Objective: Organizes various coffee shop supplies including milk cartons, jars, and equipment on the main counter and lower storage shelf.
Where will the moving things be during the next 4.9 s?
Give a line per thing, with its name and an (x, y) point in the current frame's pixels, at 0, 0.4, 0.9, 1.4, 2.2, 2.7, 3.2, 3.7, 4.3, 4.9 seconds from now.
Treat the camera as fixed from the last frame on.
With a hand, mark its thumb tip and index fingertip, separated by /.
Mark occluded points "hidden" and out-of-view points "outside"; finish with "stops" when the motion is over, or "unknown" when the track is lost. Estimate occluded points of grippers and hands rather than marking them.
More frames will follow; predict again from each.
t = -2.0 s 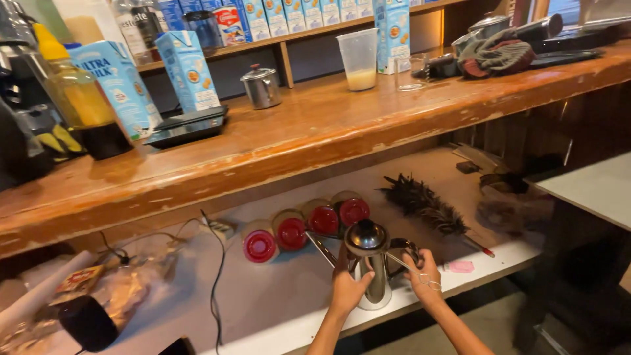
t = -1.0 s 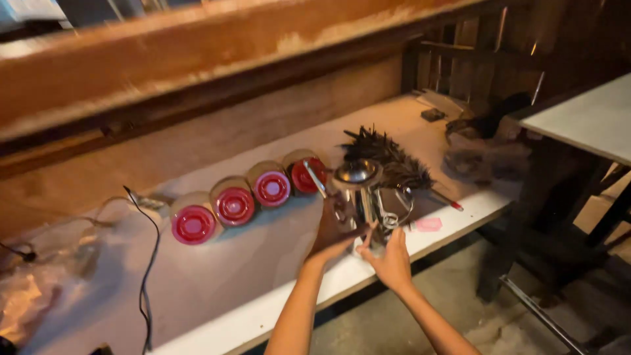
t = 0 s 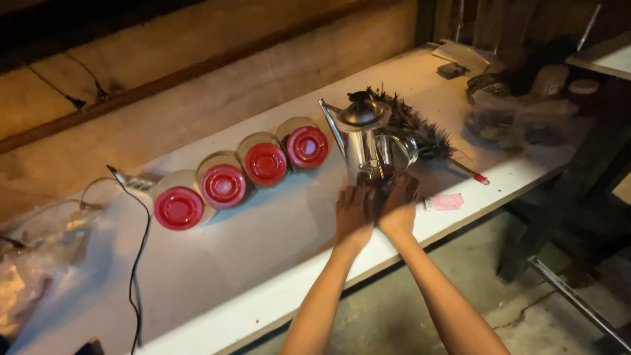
stainless steel gooseneck kettle: (368, 144) (365, 140) (361, 124) (348, 115) (342, 105) (342, 105) (342, 105) (342, 105) hidden hidden
left hand: (369, 196)/(368, 191) (362, 191)/(355, 186) (384, 189)/(362, 173) (390, 194)/(371, 179) (367, 187)/(347, 171) (377, 238)/(369, 220) (307, 353)/(299, 318) outside outside/(115, 329) unknown
right hand: (372, 191)/(394, 172) (364, 189)/(391, 166) (354, 164)/(380, 139) (350, 148)/(364, 129) (364, 168)/(383, 132) (424, 270)/(441, 223) (354, 325)/(368, 271) outside/(251, 314) (263, 314)/(280, 262) (140, 329)/(162, 281)

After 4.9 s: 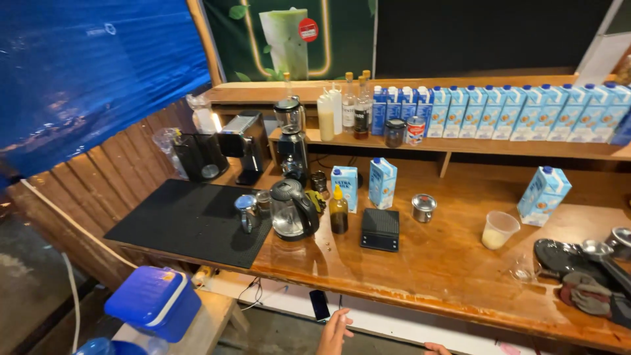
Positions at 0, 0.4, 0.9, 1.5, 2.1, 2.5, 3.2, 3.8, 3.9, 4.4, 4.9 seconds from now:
glass electric kettle with black lid and handle: (293, 210) (293, 210) (293, 210) (293, 210) (293, 210) (293, 210) (293, 210) (299, 202) (300, 204) (310, 218) (325, 250)
left hand: (343, 313)/(348, 308) (339, 282)/(344, 276) (332, 266)/(337, 261) (301, 230)/(311, 227) (295, 232)/(305, 231) (299, 237)/(302, 229) (287, 193)/(280, 188) (286, 179)/(286, 177) (287, 180)/(286, 177) (290, 192)/(285, 188) (298, 222)/(299, 209)
right hand: (428, 346)/(423, 334) (434, 309)/(432, 296) (428, 276)/(423, 266) (389, 249)/(390, 242) (383, 252)/(386, 246) (376, 250)/(380, 244) (329, 208)/(334, 201) (313, 204)/(315, 193) (315, 203)/(316, 192) (337, 216)/(333, 206) (362, 252)/(356, 237)

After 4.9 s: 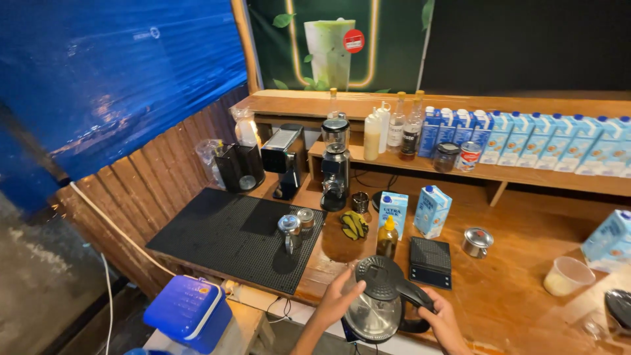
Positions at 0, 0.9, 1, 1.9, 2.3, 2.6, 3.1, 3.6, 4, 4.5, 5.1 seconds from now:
glass electric kettle with black lid and handle: (377, 299) outside outside outside outside outside outside outside outside outside outside
left hand: (363, 282)/(359, 262) outside/(441, 325) outside/(450, 335) outside outside outside outside outside outside outside outside
right hand: (419, 310)/(412, 292) outside outside outside outside outside outside outside outside outside outside

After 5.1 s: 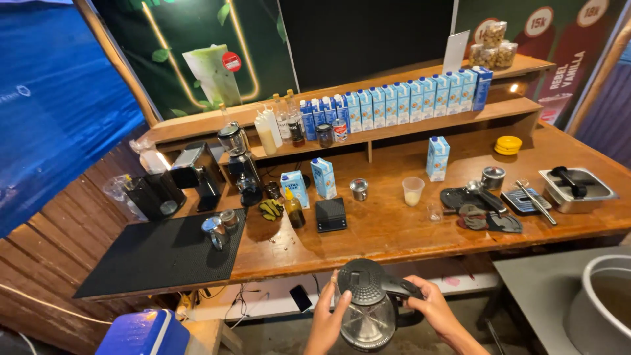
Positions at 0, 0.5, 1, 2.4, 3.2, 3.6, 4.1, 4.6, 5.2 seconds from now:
glass electric kettle with black lid and handle: (367, 304) (378, 295) (377, 296) (396, 310) (398, 312) (387, 317) (362, 320) (341, 326) (341, 339)
left hand: (347, 292)/(336, 272) (359, 286)/(350, 268) (365, 293)/(350, 268) (391, 313)/(381, 296) (393, 313)/(383, 295) (383, 317)/(372, 301) (358, 322)/(349, 308) (336, 331)/(325, 318) (338, 346)/(325, 333)
right hand: (407, 302)/(399, 289) (418, 300)/(410, 286) (415, 309)/(411, 296) (418, 317)/(415, 307) (420, 313)/(418, 307) (409, 315)/(406, 308) (383, 315)/(380, 309) (362, 319)/(358, 313) (363, 325)/(357, 318)

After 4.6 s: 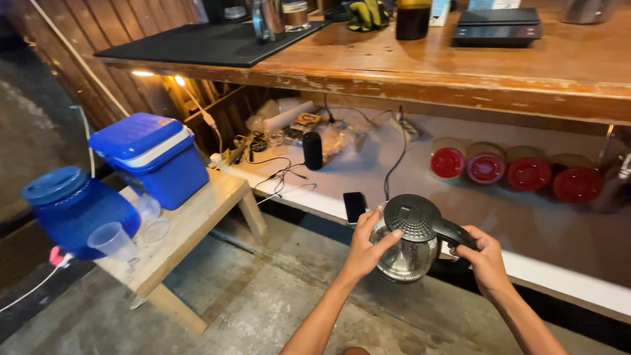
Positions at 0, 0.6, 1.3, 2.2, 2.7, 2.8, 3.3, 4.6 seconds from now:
glass electric kettle with black lid and handle: (409, 238) (406, 247) (533, 72) hidden outside outside outside outside
left hand: (398, 234)/(385, 206) (397, 246)/(377, 213) outside unknown
right hand: (455, 249)/(451, 236) (462, 248)/(453, 232) outside/(612, 117) unknown

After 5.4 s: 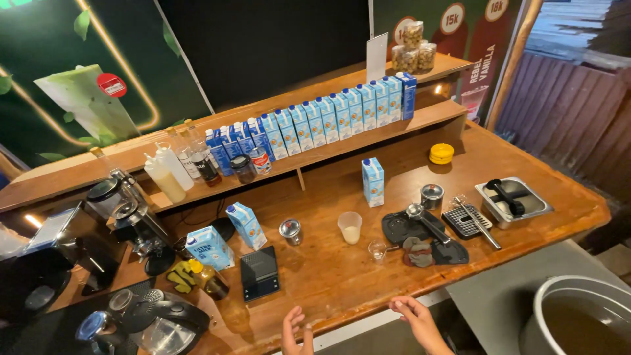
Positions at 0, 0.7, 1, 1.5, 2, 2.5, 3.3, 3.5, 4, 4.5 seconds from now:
left hand: (306, 325)/(296, 308) outside/(296, 338) outside outside outside outside outside outside outside outside
right hand: (400, 301)/(392, 301) (407, 333)/(398, 329) outside outside outside outside outside outside outside outside

